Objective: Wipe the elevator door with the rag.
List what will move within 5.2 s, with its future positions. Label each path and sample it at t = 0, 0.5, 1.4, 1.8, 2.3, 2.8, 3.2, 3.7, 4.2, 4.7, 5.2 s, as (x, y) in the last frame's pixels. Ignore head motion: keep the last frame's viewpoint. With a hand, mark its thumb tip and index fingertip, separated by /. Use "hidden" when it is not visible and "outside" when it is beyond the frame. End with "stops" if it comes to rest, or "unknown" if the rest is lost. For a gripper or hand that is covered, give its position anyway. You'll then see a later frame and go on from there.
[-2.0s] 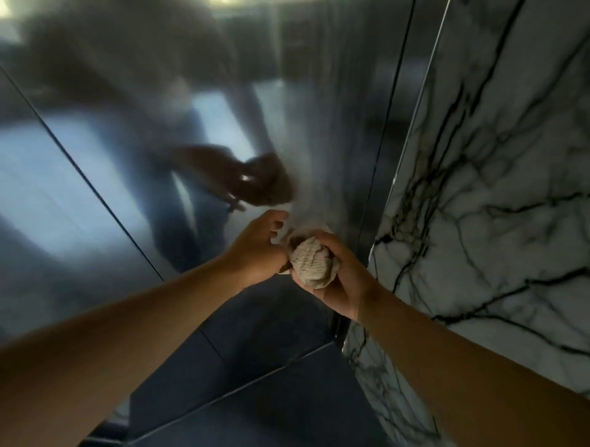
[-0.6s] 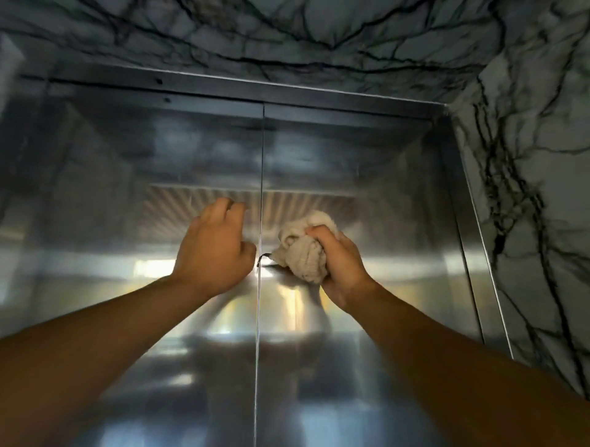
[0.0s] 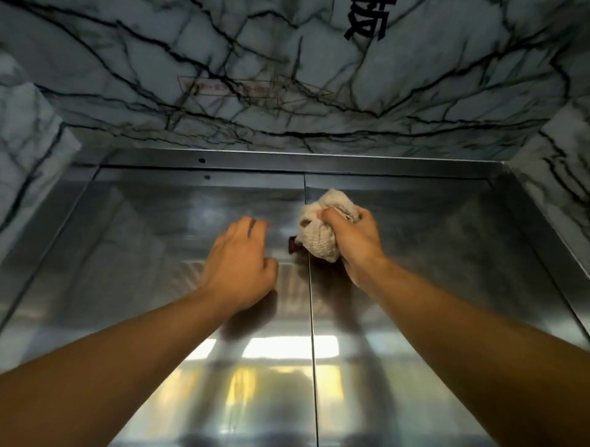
beige cloth rag: (324, 227) (304, 184) (292, 188) (294, 207) (291, 244) (297, 291) (293, 367) outside outside outside hidden
left hand: (269, 257)/(265, 225) (270, 216)/(262, 198) (269, 224)/(262, 214) (272, 249)/(264, 233) (270, 286)/(261, 272) (269, 327)/(259, 307) (273, 425)/(258, 385) outside outside outside unknown
right hand: (315, 213)/(332, 207) (296, 182)/(309, 168) (281, 177)/(293, 175) (276, 197)/(295, 187) (273, 236)/(291, 225) (278, 287)/(295, 273) (282, 385)/(296, 349) outside outside outside unknown

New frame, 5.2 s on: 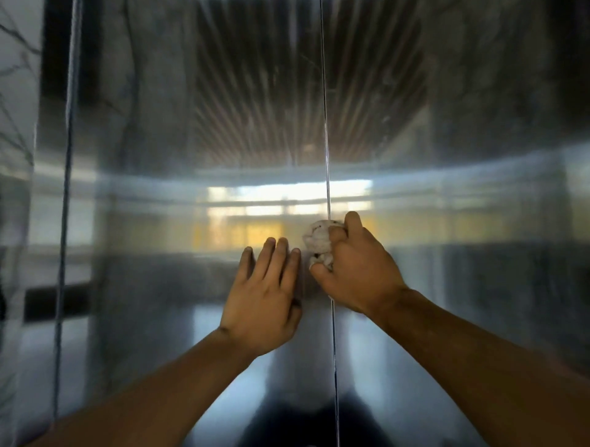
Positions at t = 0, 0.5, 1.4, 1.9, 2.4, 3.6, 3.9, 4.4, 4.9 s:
beige cloth rag: (323, 242) (326, 371) outside outside outside outside outside (340, 143) outside
left hand: (294, 306)/(290, 255) (302, 406)/(300, 346) outside outside outside outside outside (268, 112)/(255, 112) outside
right hand: (312, 259)/(329, 232) (320, 396)/(332, 353) outside outside outside outside outside (351, 148)/(323, 134) outside

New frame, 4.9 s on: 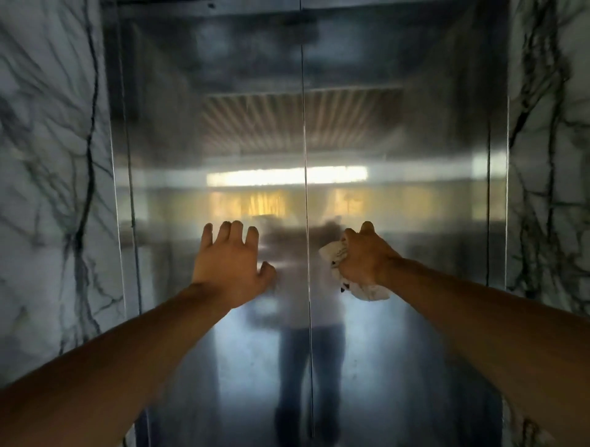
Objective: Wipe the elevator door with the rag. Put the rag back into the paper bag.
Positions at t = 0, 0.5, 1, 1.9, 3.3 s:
beige cloth rag: (350, 272) (382, 250) (427, 268) hidden hidden
left hand: (266, 265)/(247, 236) (306, 219)/(279, 184) (347, 256)/(322, 225) unknown
right hand: (336, 261)/(343, 241) (368, 222)/(378, 219) (399, 239)/(416, 227) unknown

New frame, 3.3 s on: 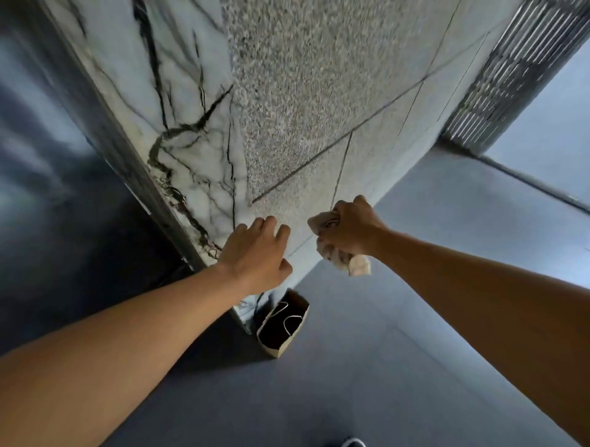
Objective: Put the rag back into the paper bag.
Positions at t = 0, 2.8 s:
left hand: (287, 258)/(281, 230) (261, 341)/(268, 338)
right hand: (324, 225)/(332, 223) (284, 313)/(284, 314)

